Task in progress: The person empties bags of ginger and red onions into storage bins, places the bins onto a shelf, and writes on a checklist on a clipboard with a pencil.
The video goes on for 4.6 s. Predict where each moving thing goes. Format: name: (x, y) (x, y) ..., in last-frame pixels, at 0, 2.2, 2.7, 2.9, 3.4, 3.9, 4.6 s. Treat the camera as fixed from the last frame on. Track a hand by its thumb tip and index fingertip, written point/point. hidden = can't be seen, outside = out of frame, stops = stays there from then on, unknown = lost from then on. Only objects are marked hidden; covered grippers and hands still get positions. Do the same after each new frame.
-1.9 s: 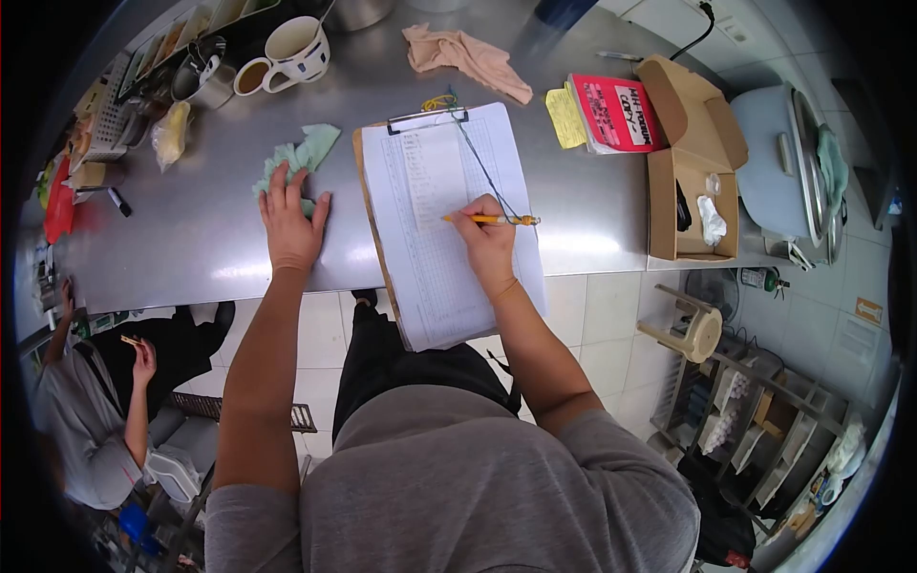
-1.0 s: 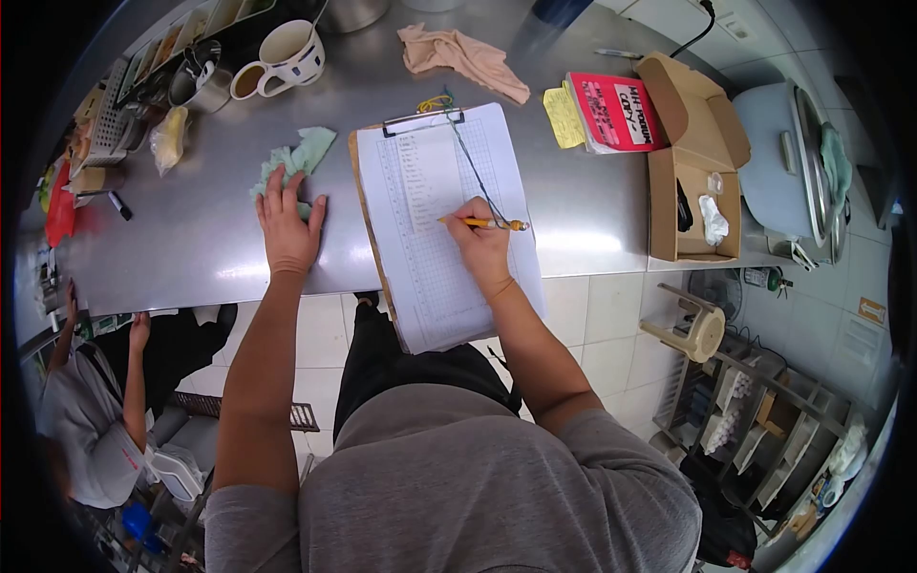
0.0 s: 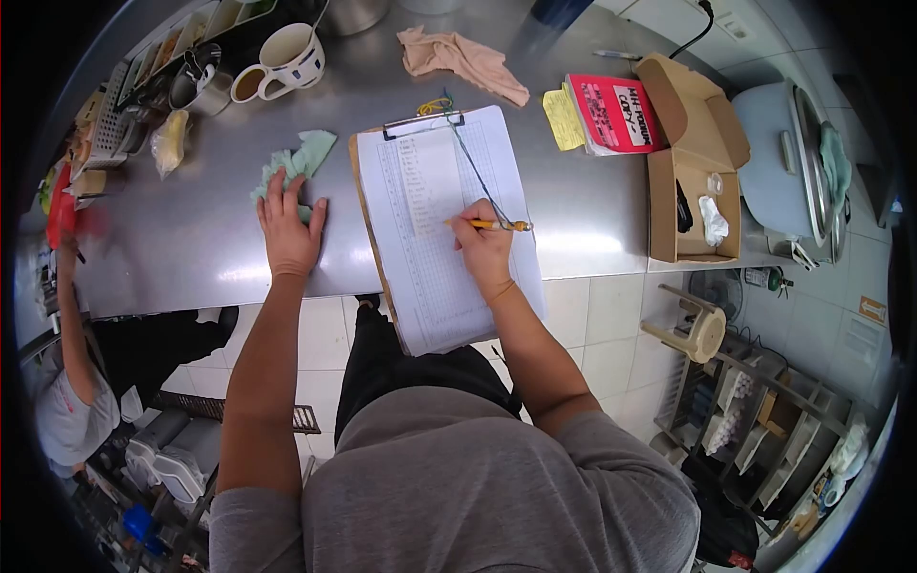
yellow pencil on a string: (487, 223) (486, 225) (491, 225) (490, 226) (507, 215) (484, 229) (482, 233)
right hand: (454, 219)/(463, 225) (453, 226)/(464, 231) (457, 224)/(468, 231) (458, 224)/(468, 231) (470, 216)/(481, 222) (449, 228)/(461, 233) (452, 230)/(463, 235)

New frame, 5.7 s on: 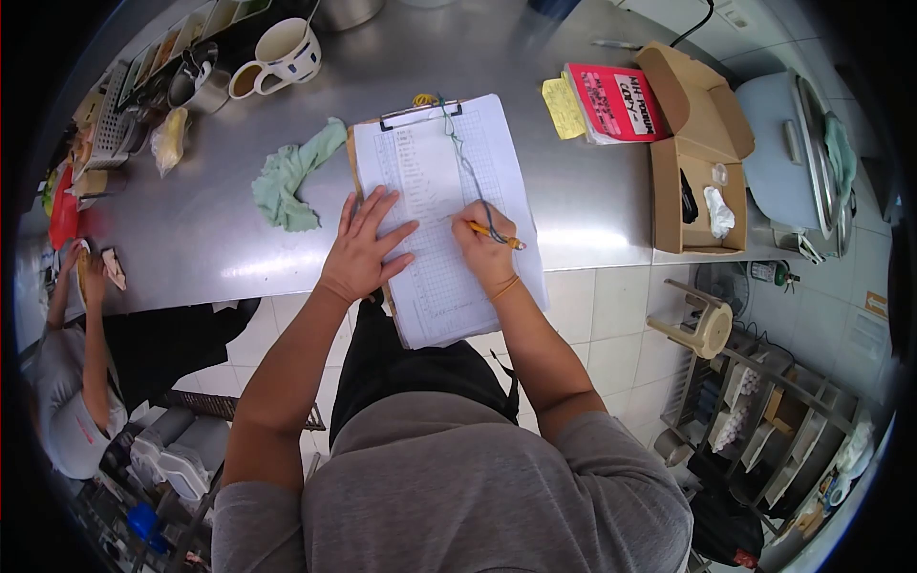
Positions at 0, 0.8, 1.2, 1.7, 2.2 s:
yellow pencil on a string: (490, 233) (506, 197) (503, 198) (500, 208) (561, 124)
left hand: (408, 258)/(413, 226) (410, 260)/(412, 227) (409, 260)/(411, 226) (409, 259)/(412, 226) (376, 300)/(361, 278)
right hand: (455, 219)/(466, 226) (471, 194)/(482, 200) (467, 194)/(478, 199) (471, 193)/(480, 201) (573, 161)/(584, 166)

